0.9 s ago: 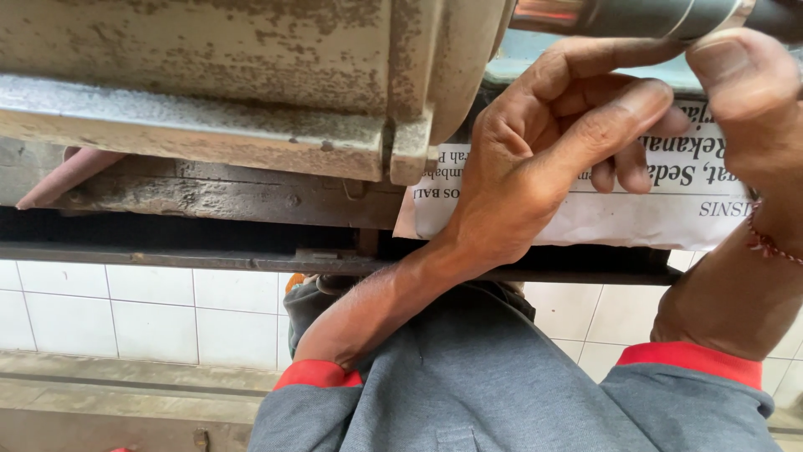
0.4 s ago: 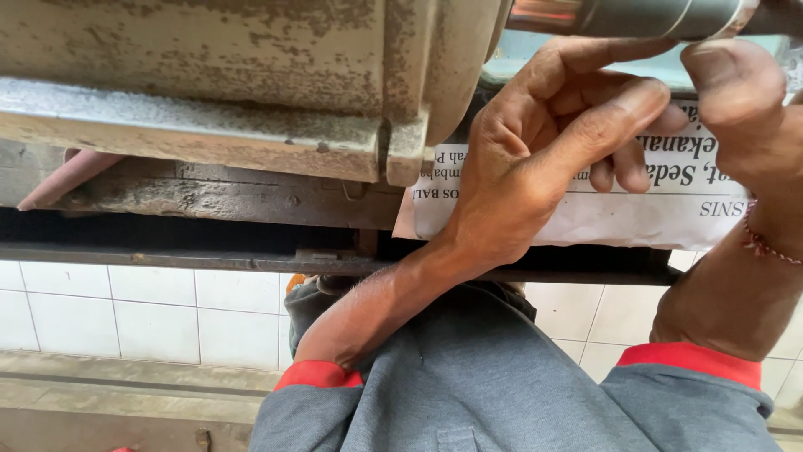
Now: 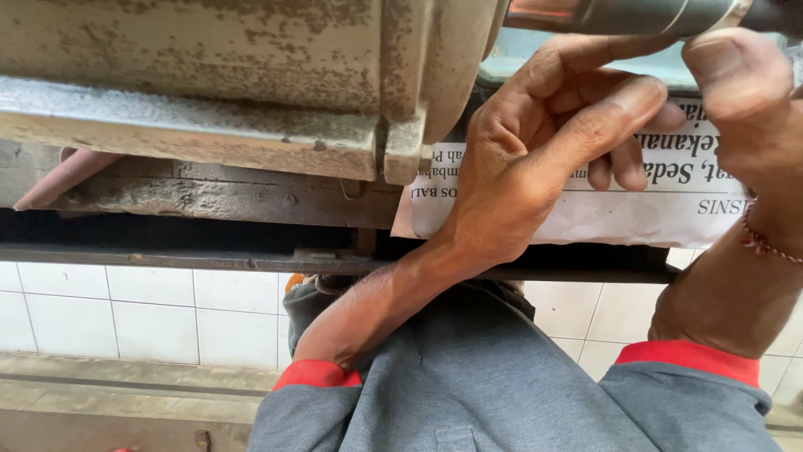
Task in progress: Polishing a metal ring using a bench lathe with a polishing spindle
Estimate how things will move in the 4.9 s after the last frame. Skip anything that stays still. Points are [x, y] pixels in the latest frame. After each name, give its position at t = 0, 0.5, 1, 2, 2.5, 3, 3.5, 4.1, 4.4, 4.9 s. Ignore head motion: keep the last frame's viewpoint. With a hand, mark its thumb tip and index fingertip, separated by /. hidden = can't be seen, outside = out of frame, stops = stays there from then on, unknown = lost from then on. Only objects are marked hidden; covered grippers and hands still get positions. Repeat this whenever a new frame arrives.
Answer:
silver metal ring: [731, 15] [731, 13] [732, 14] [727, 15] [725, 16] [740, 14] outside [749, 141] [766, 131] [742, 136]
left hand: [639, 98]/[658, 38] [638, 99]/[657, 39] [640, 102]/[660, 42] [641, 107]/[664, 64] [646, 107]/[670, 69] [648, 108]/[681, 74] [690, 134]/[722, 110] [718, 172]/[745, 99] [716, 178]/[740, 104] [716, 182]/[740, 114]
right hand: [707, 30]/[682, 67] [703, 33]/[673, 77] [693, 38]/[654, 91] unknown

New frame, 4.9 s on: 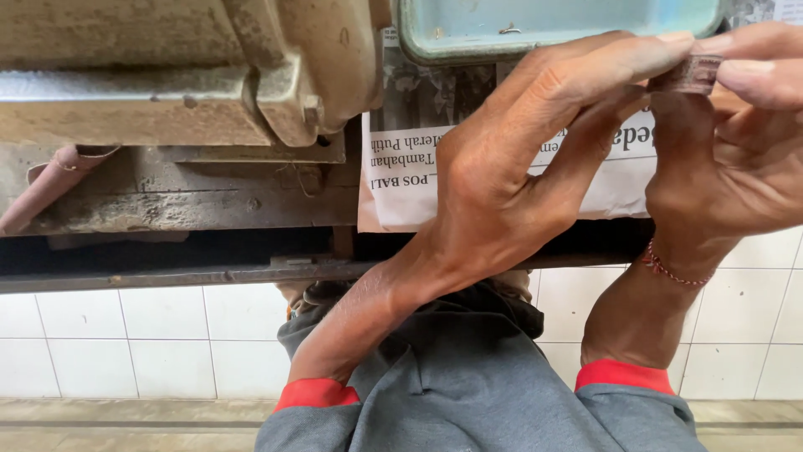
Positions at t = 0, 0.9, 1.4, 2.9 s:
silver metal ring: [688, 74] [690, 68] [672, 63] outside
left hand: [664, 123]/[674, 46] [656, 113]/[667, 36] [643, 106]/[646, 38] [702, 25]/outside
right hand: [670, 66]/[735, 84] [686, 72]/[709, 58] [676, 88]/[710, 37] [760, 4]/outside

